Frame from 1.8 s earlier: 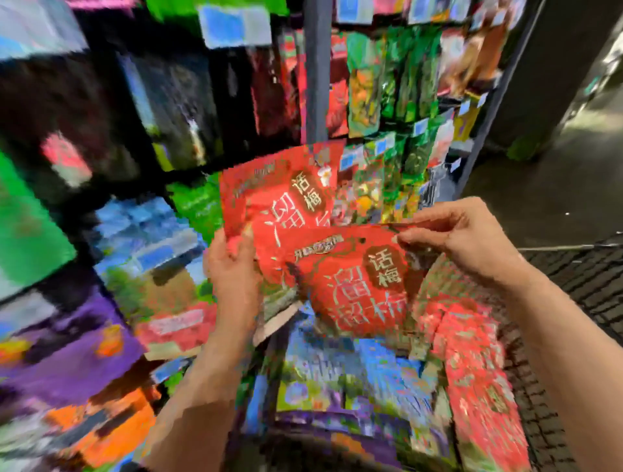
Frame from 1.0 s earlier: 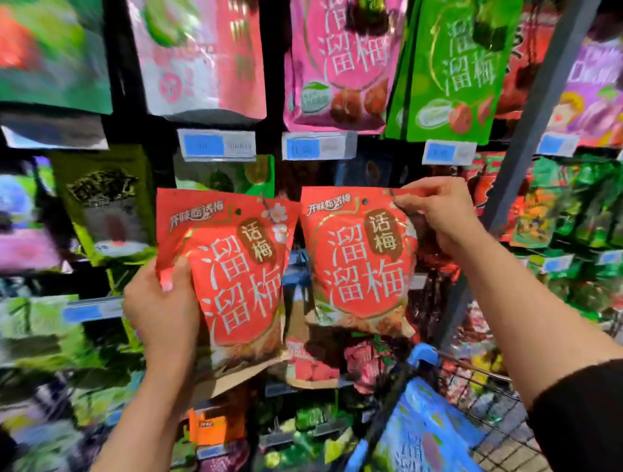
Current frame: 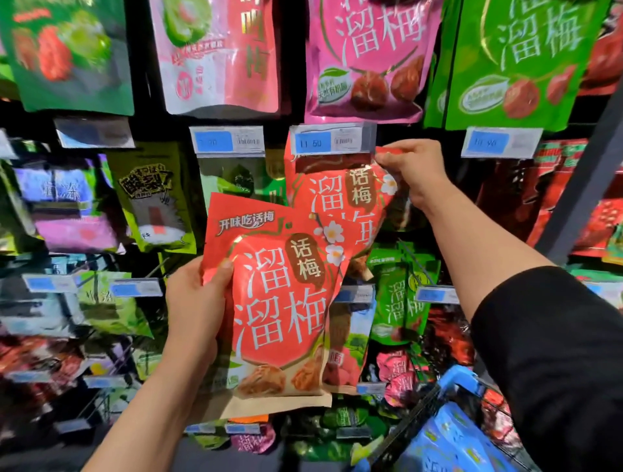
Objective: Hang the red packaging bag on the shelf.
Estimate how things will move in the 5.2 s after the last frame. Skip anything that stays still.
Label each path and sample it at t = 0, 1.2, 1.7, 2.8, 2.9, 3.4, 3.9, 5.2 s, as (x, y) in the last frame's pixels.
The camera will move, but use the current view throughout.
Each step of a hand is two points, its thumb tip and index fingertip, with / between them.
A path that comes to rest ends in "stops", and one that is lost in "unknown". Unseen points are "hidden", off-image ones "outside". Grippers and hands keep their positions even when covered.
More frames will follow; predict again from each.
red plum snack bag: (343, 202) (336, 189) (341, 187) hidden hidden hidden hidden hidden
red plum snack bag: (277, 304) (308, 301) (307, 298) (355, 228) (355, 228) (348, 222) (345, 221) hidden
left hand: (230, 258)/(241, 264) (265, 256)/(274, 262) (266, 255)/(274, 260) (316, 187)/(311, 138) (314, 189)/(310, 140) (310, 195)/(308, 140) (305, 197)/(308, 140) outside
right hand: (374, 164)/(377, 154) (364, 160)/(377, 149) (373, 154)/(397, 155) (365, 167)/(371, 159) (366, 169)/(371, 160) (362, 167)/(368, 158) (361, 161)/(368, 158) outside

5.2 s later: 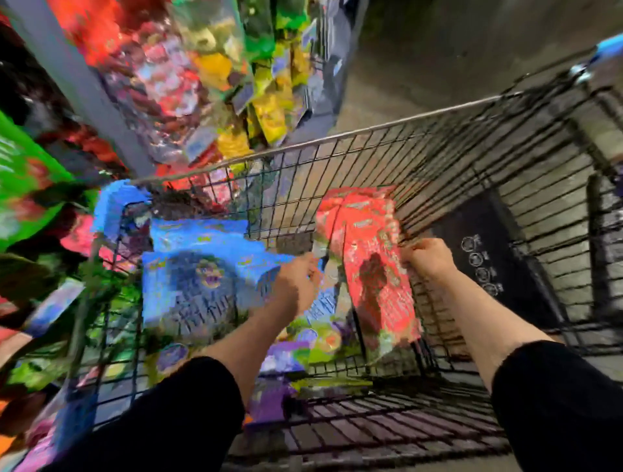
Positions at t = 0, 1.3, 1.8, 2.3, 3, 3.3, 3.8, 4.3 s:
red plum snack bag: (385, 297) (409, 261) (242, 255) hidden hidden hidden hidden hidden
red plum snack bag: (358, 238) (353, 257) (58, 309) hidden hidden hidden hidden hidden
left hand: (313, 271)/(315, 266) (356, 265)/(348, 272) (62, 318)/(36, 340) unknown
right hand: (393, 253)/(398, 263) (431, 241)/(430, 242) (276, 219)/(277, 210) outside unknown

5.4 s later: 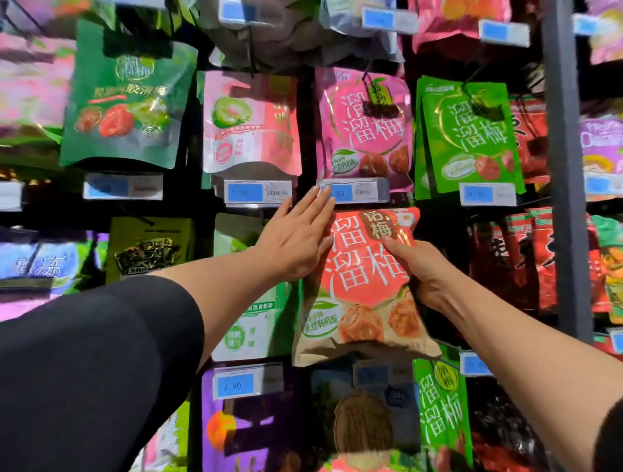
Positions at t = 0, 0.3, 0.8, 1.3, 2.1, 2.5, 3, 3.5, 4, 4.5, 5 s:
red plum snack bag: hidden hidden hidden hidden hidden hidden hidden hidden hidden (606, 350) (404, 288)
red plum snack bag: hidden hidden hidden hidden outside outside outside outside outside (359, 342) (263, 324)
left hand: (334, 233)/(331, 193) (334, 231)/(330, 192) (332, 226)/(331, 191) (330, 233)/(329, 194) outside outside outside outside outside (363, 369)/(275, 292) (240, 342)/(211, 283)
right hand: (377, 240)/(374, 245) (381, 252)/(375, 254) (381, 242)/(377, 251) (372, 251)/(389, 268) outside unknown

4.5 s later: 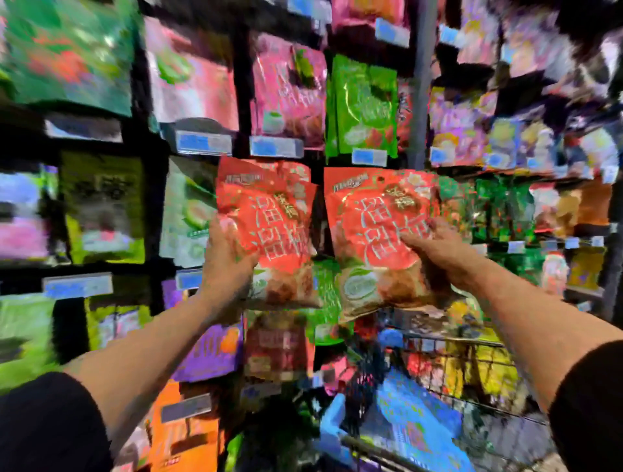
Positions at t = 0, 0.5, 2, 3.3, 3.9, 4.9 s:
red plum snack bag: (382, 238) (304, 216) (295, 207) hidden hidden hidden
red plum snack bag: (268, 234) (225, 233) (237, 229) (294, 215) (292, 216) (286, 216)
left hand: (270, 248)/(220, 212) (199, 241)/(174, 207) (209, 229)/(194, 199) (266, 171)/(266, 147) (271, 179)/(276, 168) (270, 209)/(280, 179)
right hand: (400, 241)/(407, 224) (308, 211)/(323, 195) (289, 206)/(306, 199) (294, 186)/(303, 173) (291, 189)/(303, 176) (292, 220)/(313, 198)

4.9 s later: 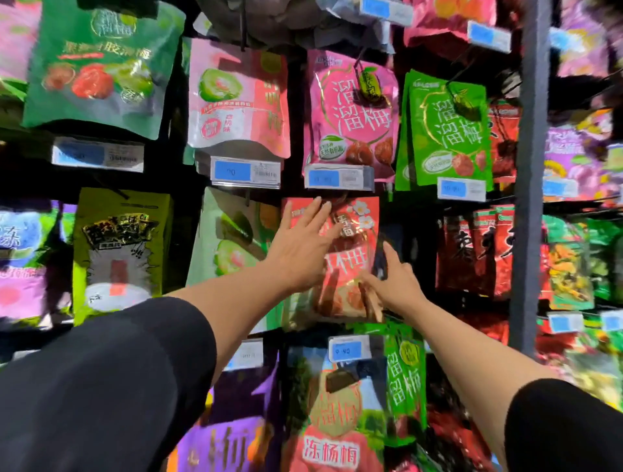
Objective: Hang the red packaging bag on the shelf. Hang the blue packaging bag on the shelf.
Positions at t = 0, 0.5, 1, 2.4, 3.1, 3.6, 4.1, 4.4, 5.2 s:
red plum snack bag: (336, 261) (302, 255) stops
blue and green plum snack bag: hidden outside outside outside outside outside outside (583, 413) (421, 300)
blue and green plum snack bag: hidden hidden outside outside outside outside outside outside (499, 264)
left hand: (330, 258)/(343, 217) outside outside outside outside outside outside (527, 397)/(501, 348) (398, 303)/(377, 282)
right hand: (356, 273)/(383, 242) outside outside outside outside outside outside outside (492, 274)/(510, 250)

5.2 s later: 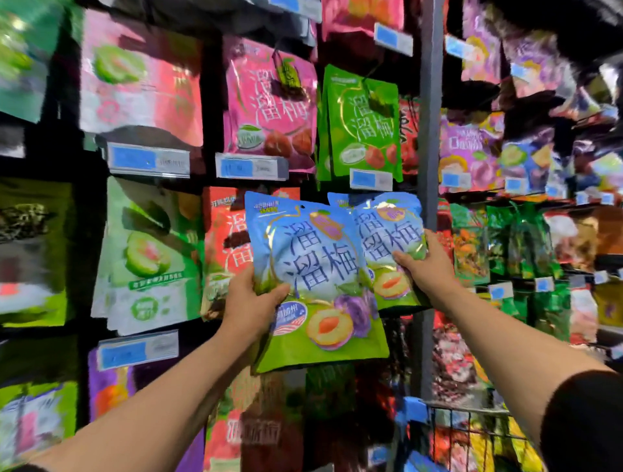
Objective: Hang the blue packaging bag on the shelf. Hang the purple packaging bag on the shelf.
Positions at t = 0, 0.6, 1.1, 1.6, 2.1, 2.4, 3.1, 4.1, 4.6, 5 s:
blue and green plum snack bag: (313, 282) (320, 283) (324, 285) (355, 261) (377, 246) (381, 249) (376, 250) (349, 256) (382, 319) (382, 319)
blue and green plum snack bag: (389, 248) (382, 243) (371, 238) hidden hidden hidden hidden hidden hidden hidden
left hand: (299, 286)/(284, 268) (293, 286)/(287, 262) (296, 288)/(293, 270) (327, 266)/(324, 248) (338, 225)/(347, 185) (343, 208)/(362, 179) (337, 206)/(361, 179) (336, 218)/(360, 186) outside outside
right hand: (391, 257)/(407, 236) (388, 252)/(398, 235) (374, 254)/(385, 237) (362, 285)/(375, 252) (379, 263)/(396, 230) (381, 264)/(395, 234) (380, 263)/(394, 231) (359, 277)/(381, 255) outside outside

